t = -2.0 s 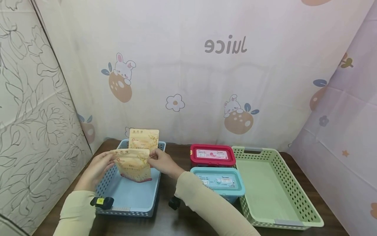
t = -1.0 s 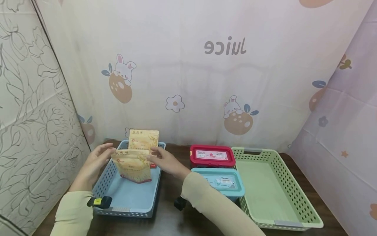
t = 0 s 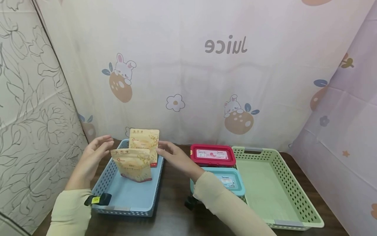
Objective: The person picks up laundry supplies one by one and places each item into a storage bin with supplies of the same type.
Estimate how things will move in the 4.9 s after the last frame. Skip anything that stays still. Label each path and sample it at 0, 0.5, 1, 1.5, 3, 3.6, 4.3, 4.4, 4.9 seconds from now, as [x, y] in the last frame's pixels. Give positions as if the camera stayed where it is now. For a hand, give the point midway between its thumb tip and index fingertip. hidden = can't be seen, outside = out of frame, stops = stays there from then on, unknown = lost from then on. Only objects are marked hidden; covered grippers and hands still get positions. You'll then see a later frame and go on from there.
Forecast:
light blue laundry pod box: [223, 183] [223, 183] [223, 183] [223, 183] [223, 183] [223, 183] [223, 183] [214, 185] [215, 186]
left hand: [115, 138] [123, 140] [139, 143] [161, 149] [201, 166] [200, 170] [199, 173] stops
right hand: [163, 147] [168, 149] [180, 151] [195, 157] [233, 165] [244, 170] [245, 177] stops

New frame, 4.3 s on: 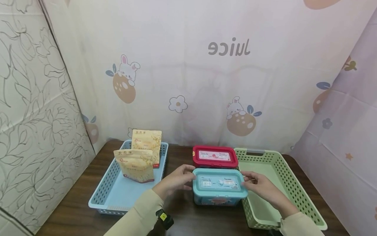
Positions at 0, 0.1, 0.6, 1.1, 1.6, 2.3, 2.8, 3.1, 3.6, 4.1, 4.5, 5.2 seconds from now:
light blue laundry pod box: [219, 186] [219, 186] [219, 186] [216, 187] [212, 189] [205, 189] [203, 189] stops
left hand: [201, 174] [202, 175] [203, 176] [200, 177] [195, 178] [189, 179] [186, 179] [186, 179] stops
right hand: [247, 179] [247, 179] [247, 180] [244, 182] [239, 185] [233, 187] stops

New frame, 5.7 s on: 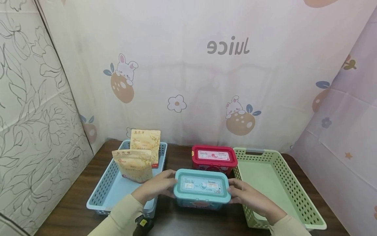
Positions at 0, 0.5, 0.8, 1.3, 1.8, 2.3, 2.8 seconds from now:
light blue laundry pod box: [201, 189] [203, 184] [203, 179] [206, 173] [208, 170] [212, 169] [223, 168]
left hand: [185, 180] [184, 172] [183, 168] [184, 162] [185, 159] [190, 157] [200, 156]
right hand: [231, 186] [234, 179] [237, 176] [241, 170] [244, 167] [248, 166] [258, 165]

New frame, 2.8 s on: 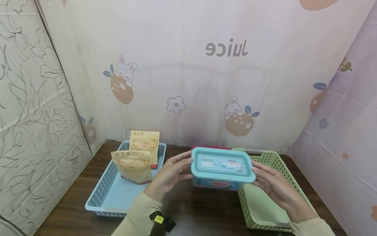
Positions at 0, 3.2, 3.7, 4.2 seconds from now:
light blue laundry pod box: [222, 168] [270, 162] [270, 162] [265, 164]
left hand: [199, 157] [252, 150] [252, 150] [250, 158]
right hand: [257, 165] [302, 163] unknown

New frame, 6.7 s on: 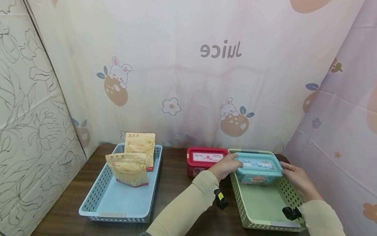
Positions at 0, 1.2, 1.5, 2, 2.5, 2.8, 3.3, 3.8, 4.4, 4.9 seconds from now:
left hand: [248, 162] [245, 152] [241, 151] [225, 146] [212, 145] [206, 145] [201, 146] [196, 150] [198, 155] [197, 156]
right hand: [289, 166] [287, 156] [280, 156] [262, 153] [245, 151] [240, 149] [237, 151] [231, 154] stops

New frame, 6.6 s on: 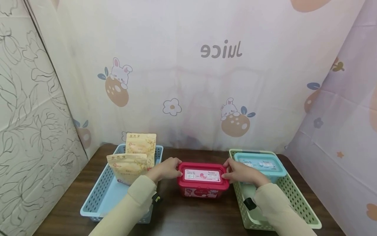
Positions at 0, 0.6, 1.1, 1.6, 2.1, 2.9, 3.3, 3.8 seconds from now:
red laundry pod box: [203, 180] [202, 186] [201, 191] stops
left hand: [188, 170] [186, 178] [185, 183] [184, 185] [184, 184] [184, 187] stops
right hand: [229, 174] [228, 181] [228, 186] [228, 187] [228, 186] [230, 188] stops

